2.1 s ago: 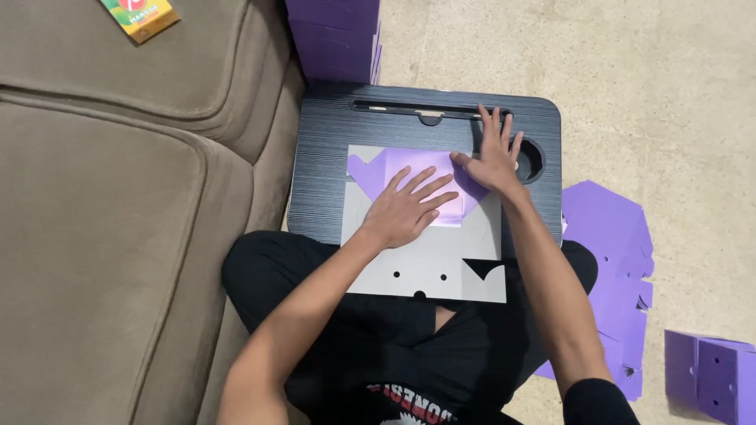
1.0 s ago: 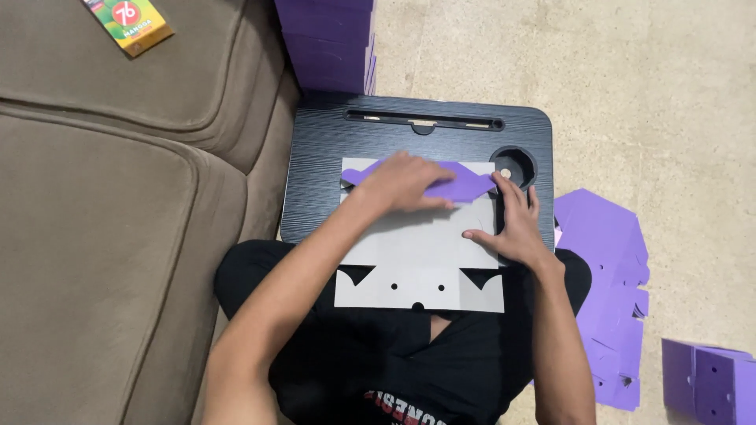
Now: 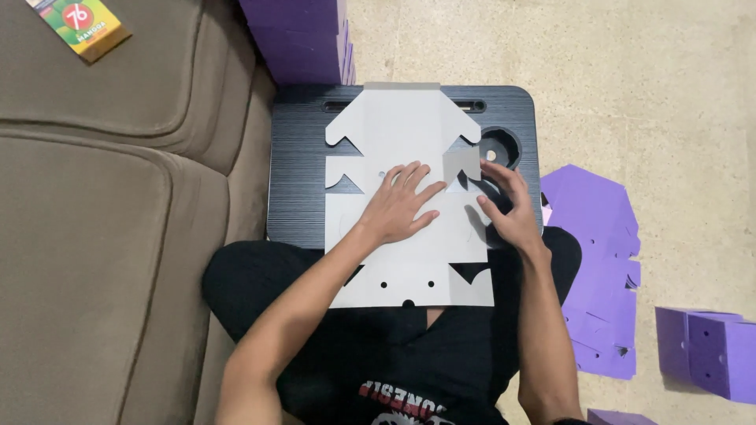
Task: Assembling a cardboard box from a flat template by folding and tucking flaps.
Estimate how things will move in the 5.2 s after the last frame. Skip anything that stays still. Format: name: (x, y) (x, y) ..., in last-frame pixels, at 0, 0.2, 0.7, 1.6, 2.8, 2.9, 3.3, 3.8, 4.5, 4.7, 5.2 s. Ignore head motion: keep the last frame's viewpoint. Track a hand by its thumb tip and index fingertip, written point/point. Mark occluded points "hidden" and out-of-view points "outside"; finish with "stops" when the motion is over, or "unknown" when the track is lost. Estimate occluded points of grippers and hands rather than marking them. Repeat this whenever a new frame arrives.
left hand: (439, 212)/(441, 186) (442, 218)/(442, 190) (419, 177)/(430, 153) (418, 182)/(419, 171) (415, 173)/(416, 171) (416, 175)/(416, 172) (418, 177)/(415, 172) (414, 173)/(418, 170) stops
right hand: (474, 197)/(486, 161) (476, 188)/(481, 161) (434, 207)/(440, 171) (444, 153)/(470, 114) (442, 195)/(454, 131) (442, 197)/(452, 131) (442, 159)/(467, 118) (441, 178)/(456, 129) (441, 199)/(454, 135) (445, 160)/(467, 129) (438, 181)/(464, 133)

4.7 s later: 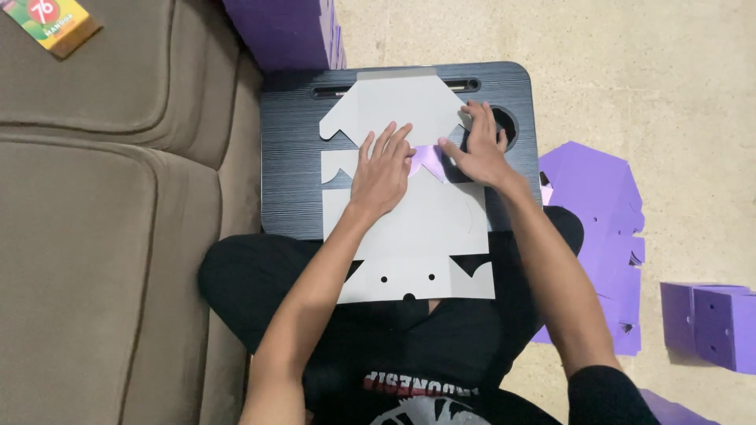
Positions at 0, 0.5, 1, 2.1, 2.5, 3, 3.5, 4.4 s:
left hand: (407, 158)/(411, 157) (405, 157)/(411, 155) (416, 153)/(412, 158) (418, 158)/(413, 155) (417, 158)/(412, 156) (420, 159)/(413, 156) (415, 157)/(413, 155) (421, 153)/(415, 127)
right hand: (440, 142)/(462, 109) (433, 164)/(458, 113) (435, 179)/(457, 120) (440, 153)/(468, 107) (439, 179)/(461, 119) (441, 151)/(474, 110) (435, 160)/(469, 107) (405, 203)/(401, 176)

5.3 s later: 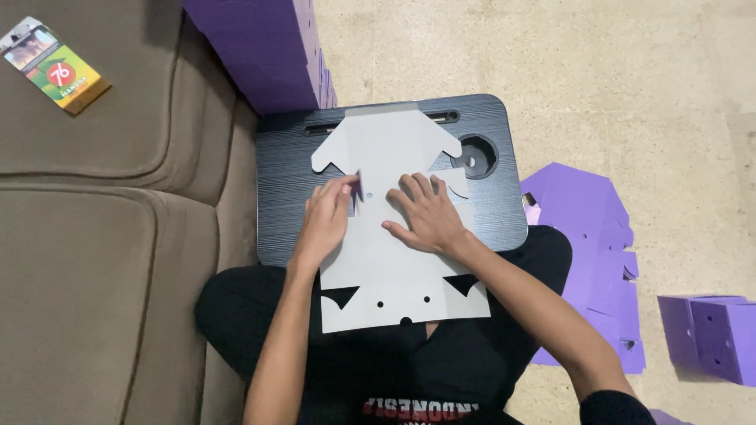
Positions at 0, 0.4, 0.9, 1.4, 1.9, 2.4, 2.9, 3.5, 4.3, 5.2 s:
purple and white cardboard box template: (395, 213) (392, 212) (392, 213) (393, 213) (395, 213) (394, 214) (394, 213) (395, 205) (398, 186) (398, 178)
left hand: (346, 188)/(357, 176) (361, 201)/(371, 192) (363, 199)/(363, 190) (363, 204)/(366, 193) (365, 196)/(364, 188) (365, 195)/(363, 185) (367, 207)/(367, 194) (369, 209)/(363, 175) (363, 195)/(348, 171) (436, 241)/(436, 206)
right hand: (383, 224)/(390, 199) (386, 218)/(381, 190) (386, 219)/(384, 194) (386, 217)/(384, 190) (387, 218)/(385, 191) (386, 218)/(384, 191) (386, 218)/(384, 191) (386, 208)/(386, 177) (394, 181)/(399, 150) (463, 215)/(489, 197)

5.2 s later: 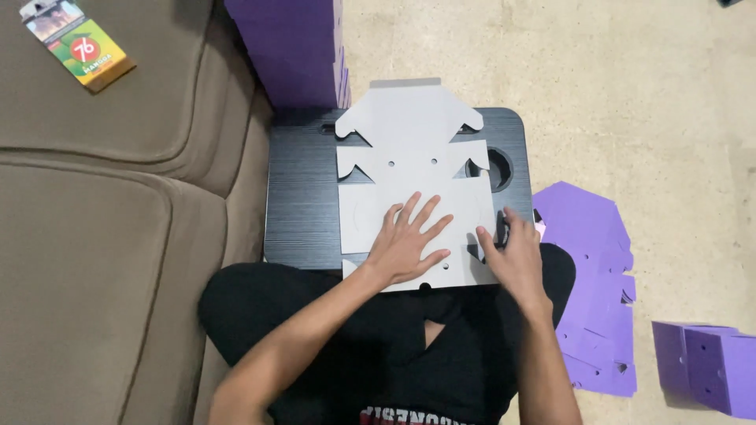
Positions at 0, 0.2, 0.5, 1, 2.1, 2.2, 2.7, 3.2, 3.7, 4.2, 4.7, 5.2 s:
left hand: (450, 252)/(451, 216) (452, 256)/(455, 218) (447, 255)/(453, 219) (433, 254)/(454, 218) (434, 254)/(456, 219) (434, 253)/(456, 217) (432, 253)/(452, 220) (437, 231)/(435, 191) (434, 226)/(436, 189) stops
right hand: (479, 228)/(505, 212) (472, 232)/(505, 212) (455, 239)/(486, 207) (490, 243)/(485, 210) (477, 197)/(486, 179) (477, 194)/(489, 177) (486, 203)/(469, 189) (447, 225)/(438, 206) (449, 176)/(485, 132) (449, 210)/(471, 152) (450, 247)/(445, 163) (448, 199)/(467, 140)

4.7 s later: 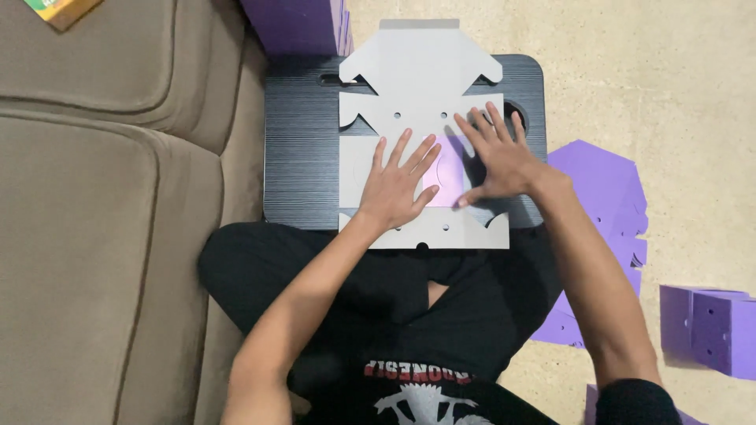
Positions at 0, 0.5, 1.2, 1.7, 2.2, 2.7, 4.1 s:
left hand: (437, 188)/(441, 147) (437, 185)/(440, 146) (438, 186)/(441, 146) (437, 186)/(440, 146) (436, 186)/(441, 147) (413, 165)/(408, 117) (359, 161)/(346, 156)
right hand: (455, 209)/(453, 119) (455, 158)/(478, 93) (452, 188)/(453, 150) (432, 225)/(456, 191) (440, 249)/(457, 220) (393, 249)/(379, 225) (423, 195)/(442, 159)

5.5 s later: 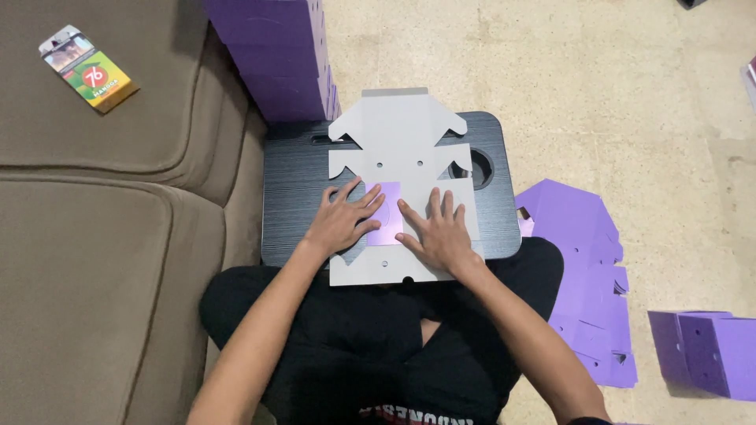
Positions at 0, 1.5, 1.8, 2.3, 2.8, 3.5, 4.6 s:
left hand: (383, 226)/(385, 197) (426, 265)/(422, 235) (402, 263)/(380, 222) (389, 220)/(401, 208) (396, 240)/(405, 214) (399, 248)/(405, 218) (386, 248)/(399, 222)
right hand: (394, 233)/(399, 201) (425, 279)/(414, 245) (425, 268)/(417, 250) (424, 239)/(416, 201) (421, 234)/(416, 214) (402, 240)/(424, 216) (415, 241)/(427, 201)

